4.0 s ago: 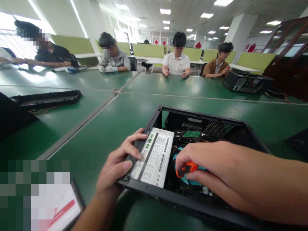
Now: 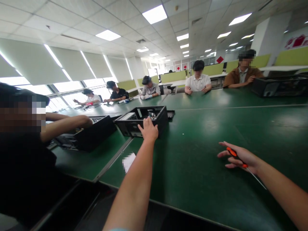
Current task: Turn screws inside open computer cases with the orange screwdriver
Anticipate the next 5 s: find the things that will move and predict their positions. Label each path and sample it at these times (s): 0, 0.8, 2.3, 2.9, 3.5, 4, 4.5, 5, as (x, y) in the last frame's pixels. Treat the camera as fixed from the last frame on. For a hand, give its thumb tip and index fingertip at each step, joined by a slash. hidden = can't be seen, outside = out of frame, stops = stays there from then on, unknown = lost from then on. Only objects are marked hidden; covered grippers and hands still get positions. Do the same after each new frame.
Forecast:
orange and black screwdriver: (239, 160) (231, 166) (226, 167) stops
open black computer case with teal fan: (142, 121) (108, 131) stops
left hand: (157, 124)/(149, 116) (221, 166)/(221, 145) (222, 169)/(225, 150) stops
right hand: (222, 142)/(218, 142) (224, 148)/(223, 154) (221, 153)/(219, 156) stops

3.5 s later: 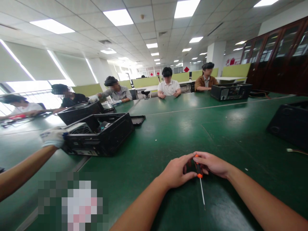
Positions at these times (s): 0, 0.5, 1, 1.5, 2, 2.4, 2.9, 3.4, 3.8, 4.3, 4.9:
right hand: (193, 159)/(191, 162) (193, 159)/(192, 162) (193, 159)/(192, 162) (193, 159)/(191, 161) (193, 159)/(191, 161) (194, 166)/(189, 157) stops

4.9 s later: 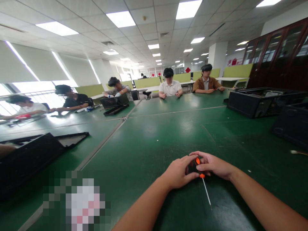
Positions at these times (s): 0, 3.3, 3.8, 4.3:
orange and black screwdriver: (202, 174) outside outside outside
open black computer case with red card: (292, 126) (251, 154) (256, 162) (219, 158)
left hand: (199, 178)/(198, 157) (184, 127)/(185, 125) (210, 144)/(196, 144) (174, 122)/(179, 129)
right hand: (196, 168)/(190, 155) (253, 214)/(263, 218) (288, 228)/outside (279, 183)/(301, 168)

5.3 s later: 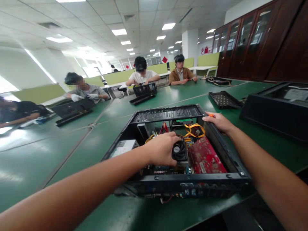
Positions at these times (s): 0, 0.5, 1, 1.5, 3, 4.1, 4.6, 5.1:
orange and black screwdriver: (211, 116) (211, 108) (168, 139) (168, 138) (144, 147) (147, 145) (146, 144) outside
open black computer case with red card: (176, 153) (175, 152) (162, 153) (161, 152) (148, 157) (135, 158) (136, 161) (165, 168)
left hand: (175, 163)/(181, 142) (160, 167)/(167, 150) (122, 172)/(124, 155) (120, 189)/(118, 177) (120, 189)/(116, 179) (121, 189)/(116, 180) (122, 187)/(117, 179) (148, 164)/(152, 152)
right hand: (205, 118)/(202, 114) (210, 88)/(210, 87) (168, 139)/(166, 139) (165, 141)/(168, 138) (143, 145)/(139, 143) (145, 145)/(143, 144) (143, 148)/(140, 144) (290, 164)/(269, 148)

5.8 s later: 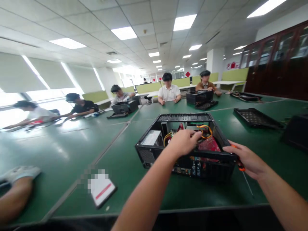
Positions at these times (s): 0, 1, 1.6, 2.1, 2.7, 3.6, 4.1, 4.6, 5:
orange and black screwdriver: (241, 167) (144, 144) (207, 160) (205, 164) (204, 163) (190, 148) (183, 157) (187, 156) (183, 152)
open black computer case with red card: (185, 146) (104, 139) (89, 147) stops
left hand: (200, 137)/(196, 141) (137, 144)/(124, 138) (165, 151)/(165, 142) (175, 160)/(176, 156) (176, 159)/(177, 156) (183, 161)/(183, 158) (183, 158)/(182, 156) (185, 164)/(190, 162) (178, 160)/(183, 154)
right hand: (220, 148)/(216, 142) (136, 135)/(138, 135) (192, 153)/(190, 150) (189, 157)/(189, 154) (188, 158)/(188, 153) (190, 147)/(190, 145) (185, 163)/(183, 159) (187, 154)/(185, 145) (188, 154)/(185, 148)

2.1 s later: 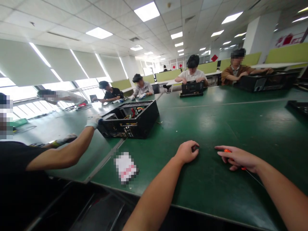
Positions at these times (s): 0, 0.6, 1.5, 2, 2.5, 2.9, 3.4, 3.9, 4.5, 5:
orange and black screwdriver: (238, 163) (236, 161) (221, 142) (210, 150) (215, 150) (209, 144) (211, 145) (216, 149) (218, 149) (218, 150)
left hand: (197, 151)/(199, 147) (199, 151)/(200, 147) (209, 155)/(208, 151) (210, 151)/(208, 149) (212, 159)/(220, 157) (202, 152)/(209, 146) (203, 153)/(208, 140) (212, 159)/(217, 145) (211, 160)/(218, 149) (211, 165)/(221, 150)
right hand: (217, 152)/(215, 147) (216, 152)/(214, 147) (221, 140)/(220, 137) (211, 157)/(208, 152) (214, 147)/(211, 136) (216, 147)/(212, 140) (211, 153)/(208, 148) (212, 153)/(210, 148) (216, 147)/(213, 138) (215, 149)/(210, 139)

